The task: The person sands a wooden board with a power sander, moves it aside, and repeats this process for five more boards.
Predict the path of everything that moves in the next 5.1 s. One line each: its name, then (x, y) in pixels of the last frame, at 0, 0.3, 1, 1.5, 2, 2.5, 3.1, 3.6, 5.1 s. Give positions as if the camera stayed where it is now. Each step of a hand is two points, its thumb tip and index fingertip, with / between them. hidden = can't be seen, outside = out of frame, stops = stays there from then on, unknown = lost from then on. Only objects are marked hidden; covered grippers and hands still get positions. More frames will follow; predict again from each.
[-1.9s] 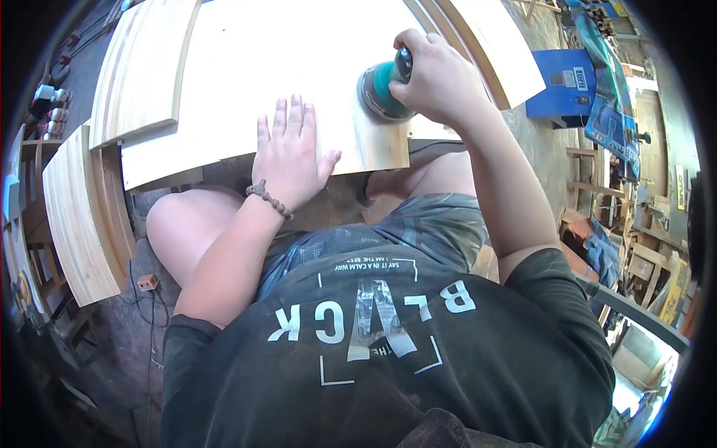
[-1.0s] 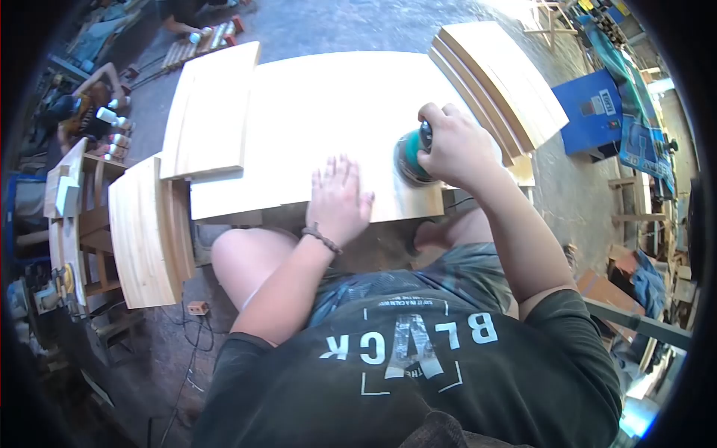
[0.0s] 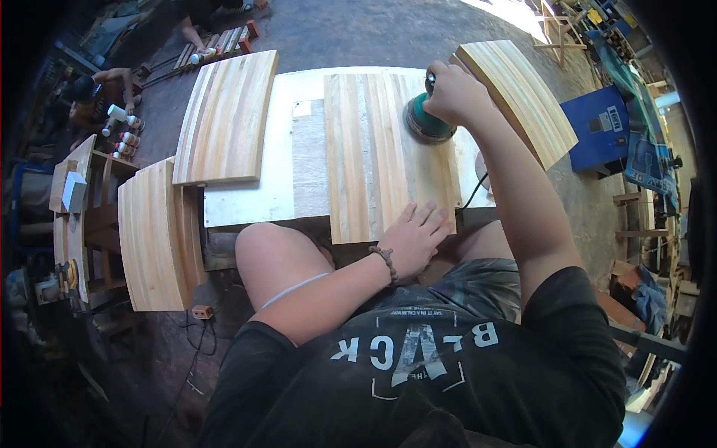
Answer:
teal and black orbital power sander: (429, 115) (427, 90) (411, 72) (403, 75) (394, 81) (395, 88) (393, 100) (389, 136) (380, 214)
left hand: (434, 249)/(449, 223) (433, 240)/(443, 205) (431, 238)/(444, 212) (431, 238)/(442, 212) (430, 239)/(436, 214) (361, 167)/(348, 144) (336, 157)/(329, 136) (334, 157)/(330, 136) (330, 155)/(329, 137)
right hand: (435, 95)/(434, 75) (428, 70)/(431, 51) (408, 50)/(413, 33) (400, 55)/(403, 32) (391, 59)/(391, 36) (393, 68)/(393, 44) (390, 85)/(391, 59) (397, 119)/(394, 97) (398, 216)/(393, 193)

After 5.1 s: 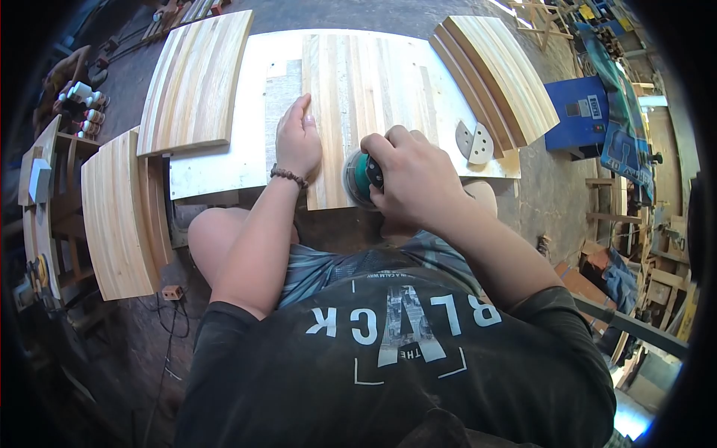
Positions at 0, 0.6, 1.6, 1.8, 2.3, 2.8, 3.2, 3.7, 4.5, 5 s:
teal and black orbital power sander: (364, 177) (366, 173) (364, 111) (367, 97) (363, 71) (358, 45) (351, 34) (331, 32) (325, 41) (333, 47)
left hand: (307, 117)/(306, 98) (307, 117)/(307, 97) (307, 118)/(307, 98) (308, 118)/(308, 97) (307, 119)/(305, 97) (307, 119)/(299, 97) (307, 119)/(298, 97) (308, 119)/(298, 97) (308, 117)/(298, 95) (299, 109)/(286, 94)
right hand: (383, 179)/(379, 154) (385, 174)/(382, 152) (376, 97)/(374, 72) (374, 84)/(375, 59) (364, 52)/(368, 28) (354, 25)/(363, 2) (347, 14)/outside (326, 6)/outside (318, 20)/outside (326, 26)/(332, 2)

